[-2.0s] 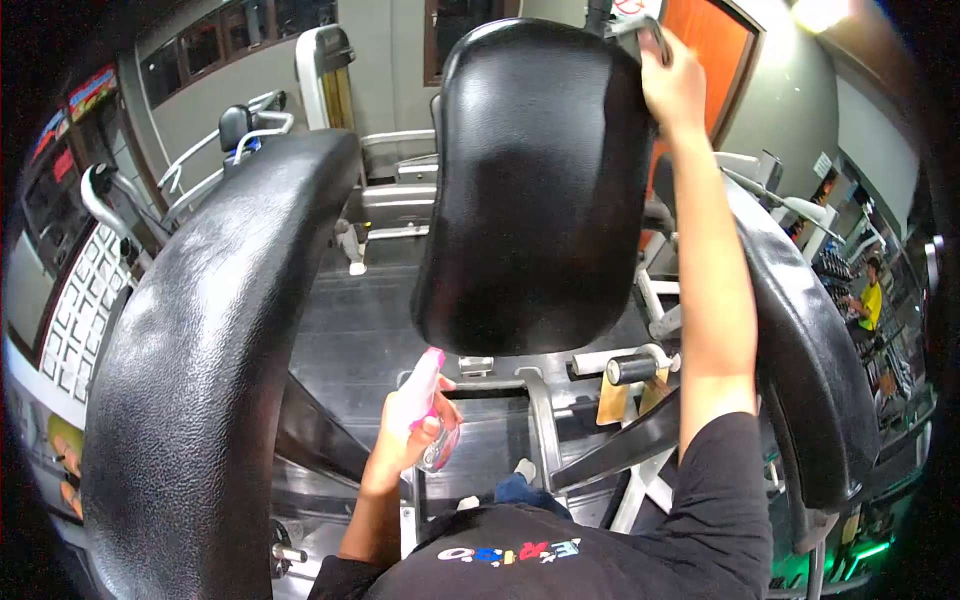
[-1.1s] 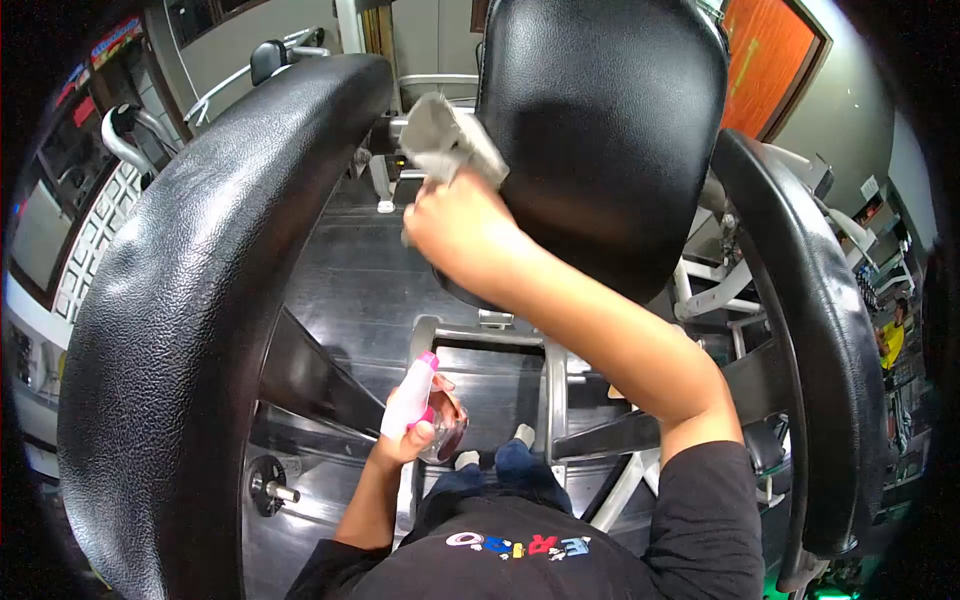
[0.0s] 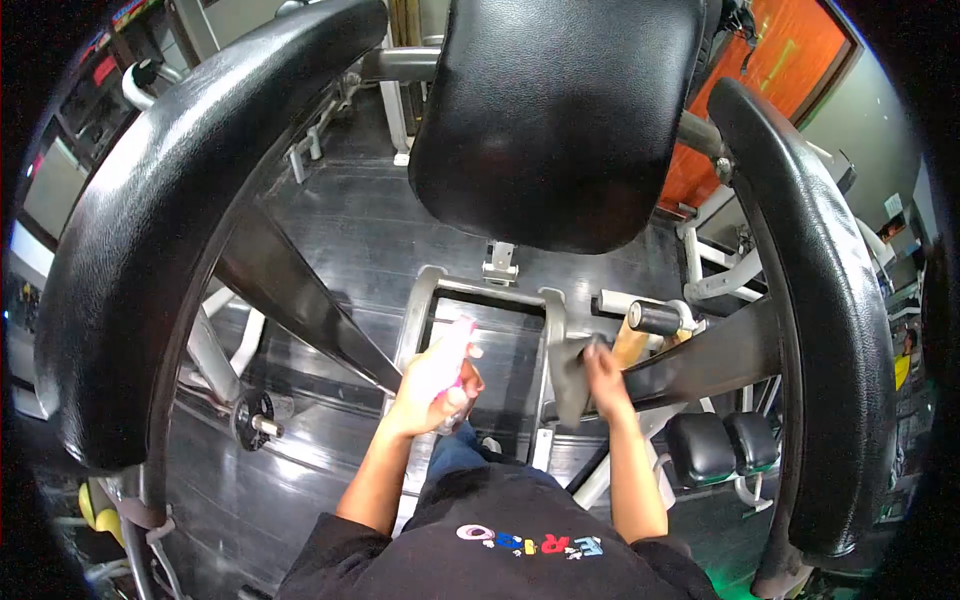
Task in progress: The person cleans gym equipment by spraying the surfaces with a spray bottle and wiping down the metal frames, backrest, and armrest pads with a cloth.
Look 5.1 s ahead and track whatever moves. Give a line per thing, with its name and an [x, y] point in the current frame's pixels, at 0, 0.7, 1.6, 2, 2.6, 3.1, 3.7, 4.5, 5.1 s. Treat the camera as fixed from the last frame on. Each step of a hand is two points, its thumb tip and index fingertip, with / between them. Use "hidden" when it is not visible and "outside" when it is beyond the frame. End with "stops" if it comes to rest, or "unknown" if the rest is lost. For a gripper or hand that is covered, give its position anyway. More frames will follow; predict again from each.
clear spray bottle with pink and white nozzle: [449, 372] [376, 426] [335, 289] [337, 210] [331, 275] [362, 304] [363, 329] [578, 279] [605, 200]
gray cleaning cloth: [571, 375] [491, 395] [397, 70] outside [397, 46] [399, 58] [346, 177] [653, 291] [645, 300]
left hand: [458, 394]/[472, 348] [373, 427]/[375, 382] [346, 267]/[355, 235] [353, 184]/[357, 172] [349, 270]/[355, 244] [380, 316]/[386, 292] [379, 348]/[391, 320] [611, 309]/[595, 271] [641, 208]/[628, 190]
right hand: [588, 350]/[582, 351] [505, 363]/[492, 356] [407, 7]/[404, 19] outside [387, 65]/[394, 51] [378, 95]/[381, 85] [356, 147]/[347, 126] [681, 302]/[662, 290] [657, 305]/[649, 290]

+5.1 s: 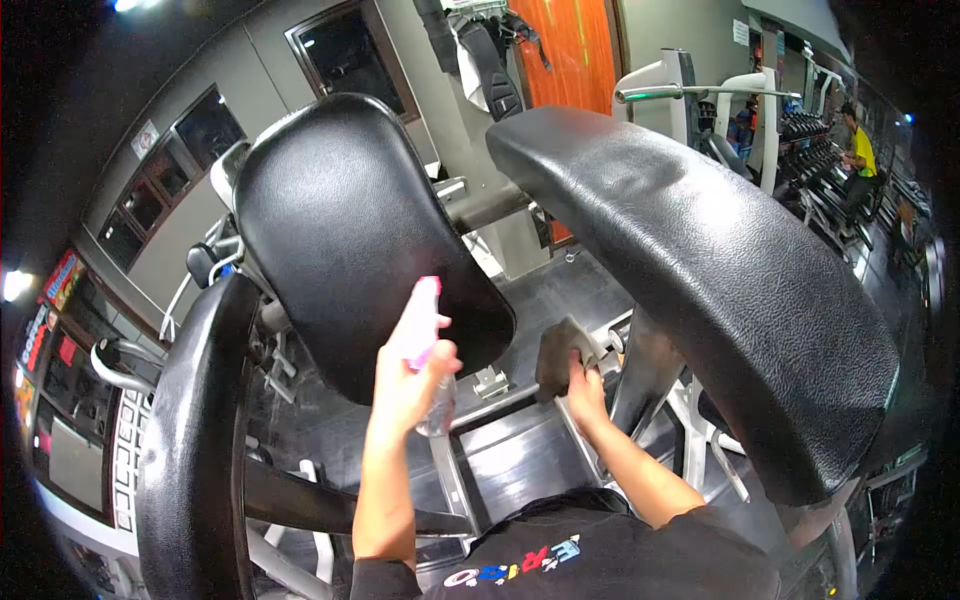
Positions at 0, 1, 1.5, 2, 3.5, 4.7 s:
clear spray bottle with pink and white nozzle: [426, 352] [371, 339] [370, 341] [367, 343] [146, 333] [122, 404]
gray cleaning cloth: [564, 357] [451, 106] [486, 188] [527, 282] [304, 285] [310, 291]
left hand: [448, 341]/[444, 325] [360, 324]/[385, 304] [371, 334]/[388, 309] [374, 335]/[389, 313] [134, 232]/[159, 278] [125, 316]/[128, 377]
right hand: [573, 355]/[566, 344] [456, 100]/[457, 79] [475, 234]/[466, 217] [518, 279]/[509, 274] [318, 290]/[293, 274] [328, 300]/[305, 286]

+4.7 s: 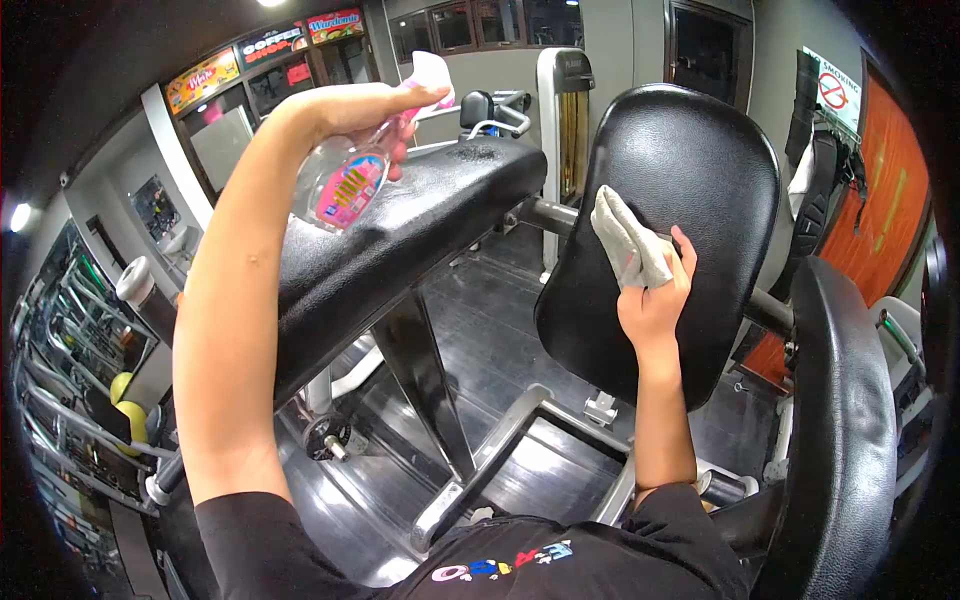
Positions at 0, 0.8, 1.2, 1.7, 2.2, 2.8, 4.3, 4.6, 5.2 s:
clear spray bottle with pink and white nozzle: [369, 150] [425, 428] [432, 429] [406, 417] [416, 419] [451, 433] [434, 451] [444, 450] [449, 481]
gray cleaning cloth: [629, 242] [571, 186] [447, 155] [452, 140] [449, 141] [451, 154] [509, 132] [362, 184] [528, 128]
left hand: [449, 92]/[398, 137] [446, 448]/[446, 424] [446, 448]/[454, 426] [414, 436]/[423, 415] [424, 437]/[435, 417] [454, 455]/[464, 426] [438, 472]/[449, 447] [446, 471]/[457, 448] [464, 498]/[470, 477]
right hand: [634, 262]/[631, 234] [588, 136]/[582, 133] [468, 163]/[456, 142] [473, 150]/[457, 132] [453, 148]/[438, 131] [456, 148]/[446, 134] [521, 136]/[511, 123] [381, 188]/[359, 173] [541, 133]/[541, 126]

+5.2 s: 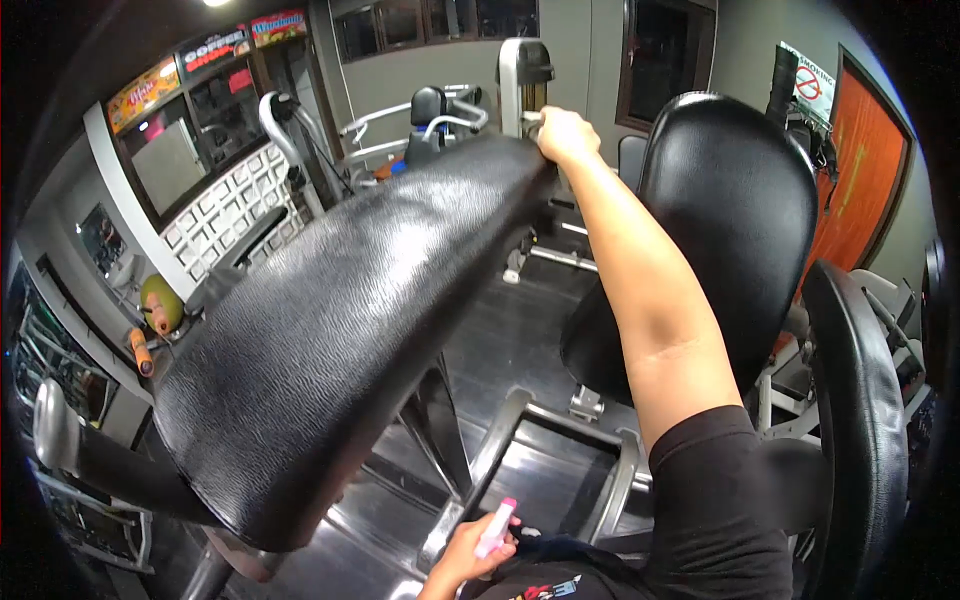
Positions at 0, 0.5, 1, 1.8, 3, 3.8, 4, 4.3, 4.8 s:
clear spray bottle with pink and white nozzle: [494, 531] [494, 562] [443, 574] [411, 558] [424, 538] [435, 544] [444, 539] [461, 538] [475, 549]
gray cleaning cloth: [534, 124] [546, 156] [489, 137] [287, 307] [211, 427] [285, 562] [303, 370] [470, 129] [505, 111]
left hand: [516, 546]/[515, 521] [515, 581]/[512, 554] [467, 593]/[464, 565] [428, 579]/[421, 547] [442, 562]/[435, 530] [456, 560]/[450, 530] [469, 559]/[463, 528] [486, 556]/[477, 526] [495, 563]/[481, 536]
right hand: [551, 131]/[548, 123] [542, 164]/[554, 150] [509, 140]/[492, 124] [355, 320]/[260, 308] [255, 410]/[185, 416] [298, 526]/[275, 572] [360, 354]/[288, 335] [489, 138]/[477, 121] [514, 123]/[516, 110]

